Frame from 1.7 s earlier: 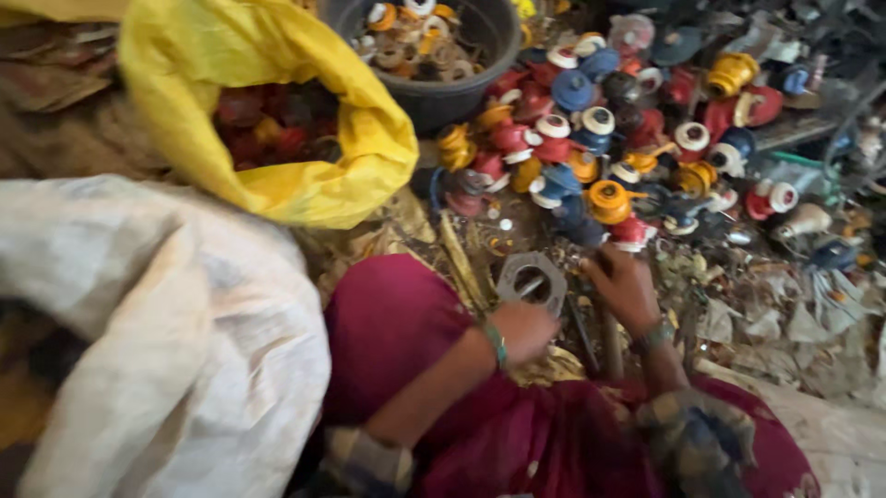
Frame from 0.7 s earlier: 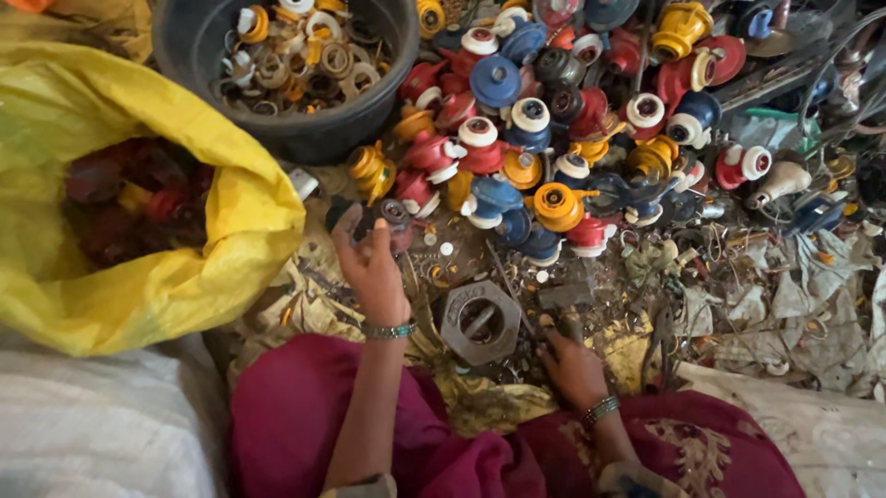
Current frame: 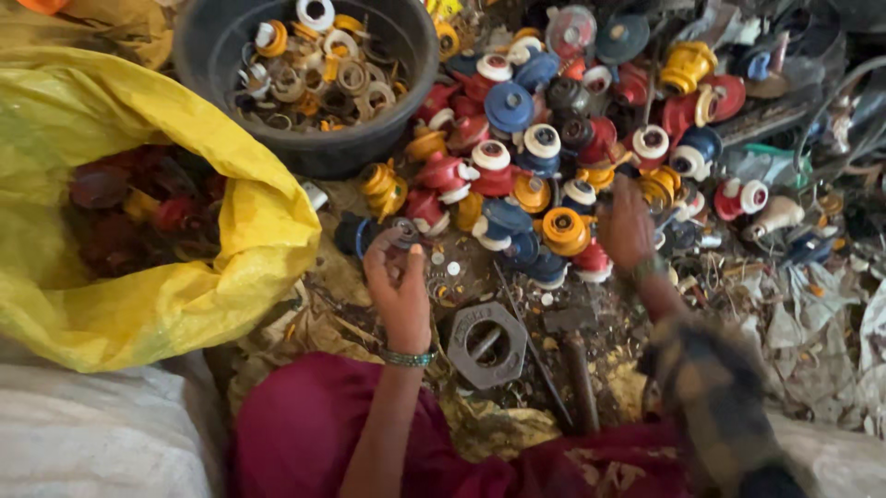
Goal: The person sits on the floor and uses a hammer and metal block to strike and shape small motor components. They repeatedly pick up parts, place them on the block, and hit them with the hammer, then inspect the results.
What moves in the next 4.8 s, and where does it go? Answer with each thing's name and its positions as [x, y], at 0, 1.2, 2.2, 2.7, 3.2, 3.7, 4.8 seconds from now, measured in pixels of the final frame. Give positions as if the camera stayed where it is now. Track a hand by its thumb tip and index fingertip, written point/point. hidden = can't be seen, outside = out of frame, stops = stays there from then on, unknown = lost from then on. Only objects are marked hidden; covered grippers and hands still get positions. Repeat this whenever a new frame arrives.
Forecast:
red gas regulator: [592, 137] [515, 312] [531, 348] [553, 361] [544, 369] [547, 352] [433, 308]
left hand: [415, 247]/[399, 233] [487, 288]/[514, 287] [528, 353]/[522, 310] [546, 384]/[550, 328] [560, 389]/[535, 335] [529, 344]/[518, 294] [419, 287]/[418, 280]
right hand: [603, 209]/[621, 180] [534, 360]/[537, 349] [513, 387]/[573, 325] [564, 389]/[536, 340] [566, 395]/[536, 344] [571, 386]/[547, 336] [562, 371]/[591, 357]

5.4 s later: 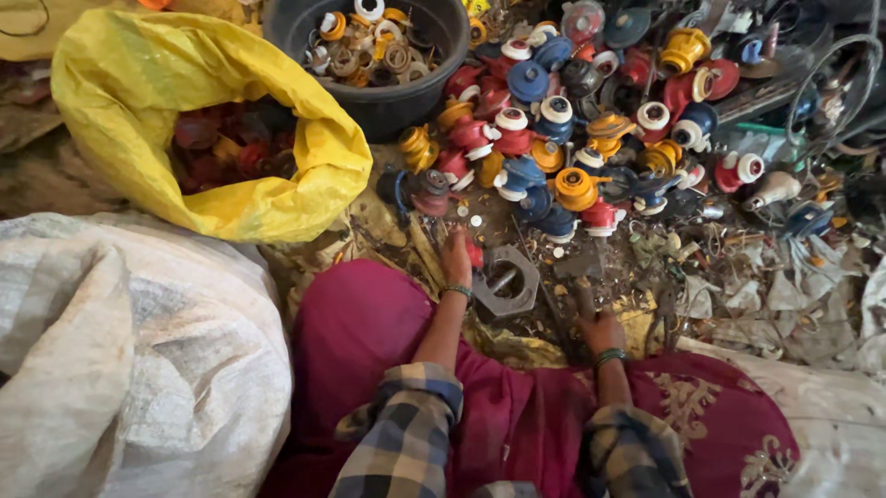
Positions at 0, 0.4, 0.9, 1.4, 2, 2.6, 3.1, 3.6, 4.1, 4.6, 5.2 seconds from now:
hammer with wooden handle: [586, 299] [607, 263] [490, 285] [516, 263] [544, 259] [581, 246] [693, 254] [683, 235] [590, 250] [522, 269] [565, 263]
left hand: [457, 226]/[468, 228] [465, 227]/[469, 234] [466, 228]/[472, 245] [470, 225]/[476, 234] [470, 224]/[472, 228] [466, 224]/[471, 230] [467, 224]/[468, 223] [470, 225]/[470, 223] [473, 222]/[476, 230] [475, 225]/[474, 222] [479, 228]/[475, 232]
right hand: [570, 314]/[592, 316] [595, 277]/[640, 268] [505, 308]/[531, 287] [535, 296]/[541, 275] [546, 294]/[566, 288] [544, 278]/[567, 259] [585, 280]/[611, 261] [617, 268]/[640, 247] [568, 287]/[586, 284] [534, 306]/[550, 295] [542, 310]/[565, 285]

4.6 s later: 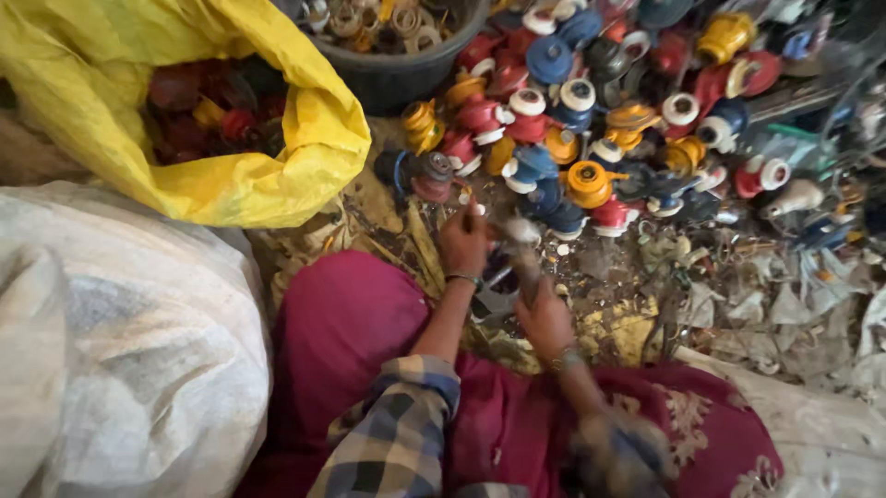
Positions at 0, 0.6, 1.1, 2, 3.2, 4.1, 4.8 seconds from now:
red gas regulator: [485, 238] [488, 247] [503, 216] [471, 234] [472, 230] [477, 243] [479, 235]
hammer with wooden handle: [527, 270] [579, 269] [557, 297] [546, 297] [530, 275] [696, 228] [758, 238]
left hand: [478, 214]/[477, 210] [481, 218]/[477, 220] [485, 239]/[483, 216] [473, 219]/[465, 225] [477, 243]/[477, 241] [469, 250]/[470, 253] [465, 253]/[467, 255]
right hand: [536, 303]/[553, 291] [545, 308]/[570, 283] [542, 319]/[555, 315] [534, 315]/[547, 310] [528, 293]/[547, 269] [593, 254]/[645, 231] [587, 236]/[618, 217]

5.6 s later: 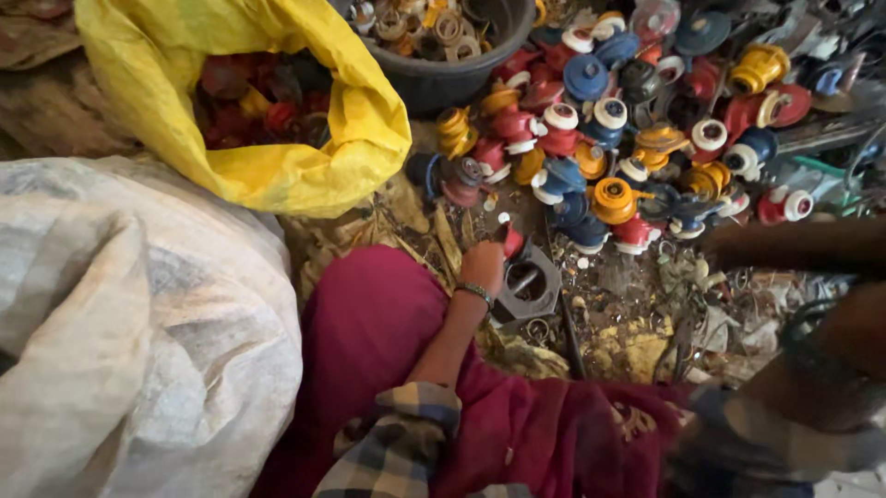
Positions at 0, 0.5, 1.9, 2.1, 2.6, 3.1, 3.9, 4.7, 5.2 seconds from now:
red gas regulator: [511, 242] [508, 243] [522, 244] [525, 243] [526, 251] [531, 261] [517, 261] [521, 277] [499, 251]
hammer with wooden handle: [824, 246] [740, 239] [632, 290] [567, 287] [610, 284] [612, 316] hidden [602, 333] [602, 333]
left hand: [498, 252]/[497, 257] [497, 254]/[498, 259] [506, 259]/[506, 258] [506, 260]/[504, 260] [508, 262]/[508, 262] [510, 259]/[510, 255] [514, 259]/[511, 265] [520, 281]/[513, 275] [502, 249]/[493, 254]
right hand: [628, 252]/[675, 233] [686, 244]/[718, 243] [591, 310]/[619, 305] [551, 317]/[576, 298] [578, 315]/[607, 303] [593, 328]/[595, 326] [539, 226]/[533, 217] [544, 149]/[553, 138] [552, 297]/[542, 280]

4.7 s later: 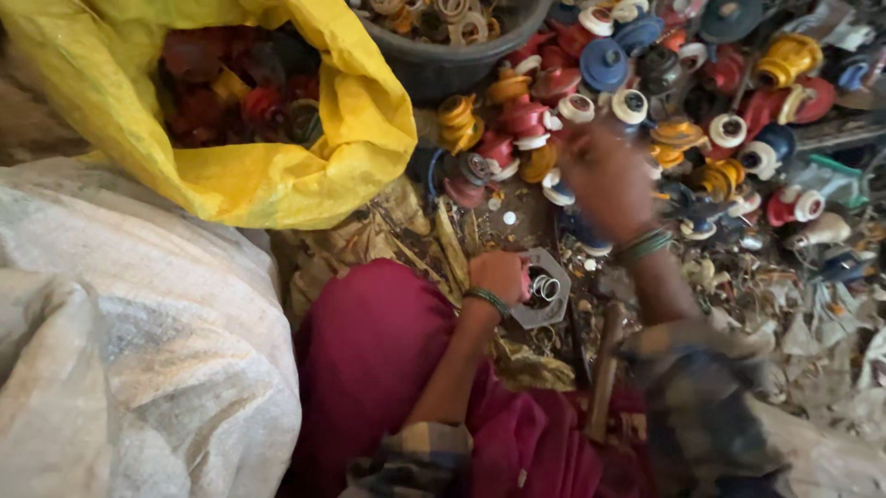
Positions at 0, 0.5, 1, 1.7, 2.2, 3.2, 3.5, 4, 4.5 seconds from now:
red gas regulator: [525, 282] [503, 256] [502, 262] [534, 258] [526, 253] [564, 213] [546, 237] [540, 253] [542, 260]
hammer with wooden handle: [609, 346] [609, 346] [609, 346] [606, 345] [611, 351] [613, 345] [627, 343] [630, 349] [654, 379]
left hand: [524, 288]/[516, 280] [506, 254]/[495, 259] [504, 248]/[498, 261] [516, 230]/[523, 242] [503, 224]/[515, 231] [542, 261]/[547, 251] [541, 263]/[544, 253] [525, 270]/[523, 259] [524, 242]/[530, 241]
right hand: [562, 154]/[573, 140] [556, 303]/[545, 285] outside [606, 328]/[611, 317] [592, 324]/[598, 310] [578, 327]/[588, 313] [583, 329]/[594, 308] [582, 329]/[593, 314] [587, 319]/[591, 308]

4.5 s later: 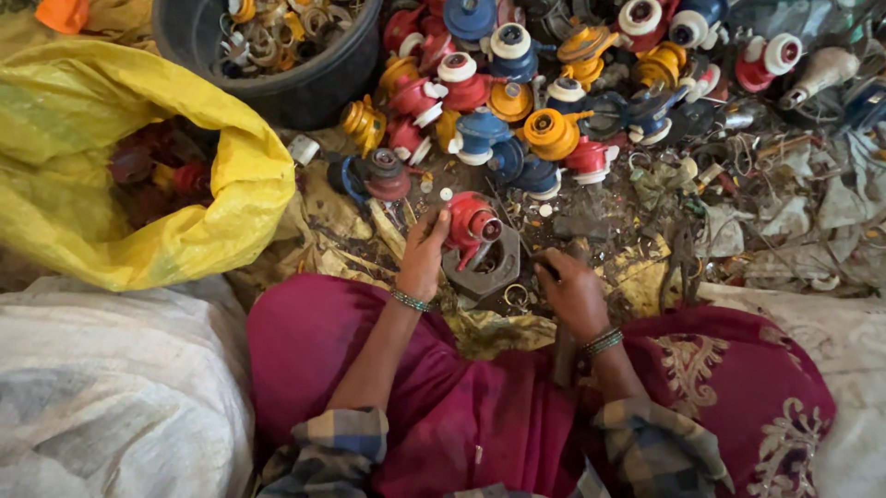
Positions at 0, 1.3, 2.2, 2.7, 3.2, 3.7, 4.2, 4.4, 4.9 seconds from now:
red gas regulator: [472, 223] [550, 246] [534, 277] [549, 260] [545, 265] [550, 264] [548, 272] stops
left hand: [442, 213]/[458, 208] [455, 205]/[441, 190] [489, 217]/[487, 207] [536, 279]/[537, 240] [530, 262]/[524, 246] [529, 253]/[518, 240] [524, 251]/[530, 239] [527, 271]/[531, 246] [530, 270]/[528, 249]
right hand: [535, 267]/[538, 254] [539, 258]/[563, 221] [517, 285]/[543, 237] [538, 273]/[578, 229] [528, 286]/[566, 229] [538, 276]/[572, 231] [525, 282]/[565, 237] [528, 283]/[565, 231] [531, 289]/[556, 233]

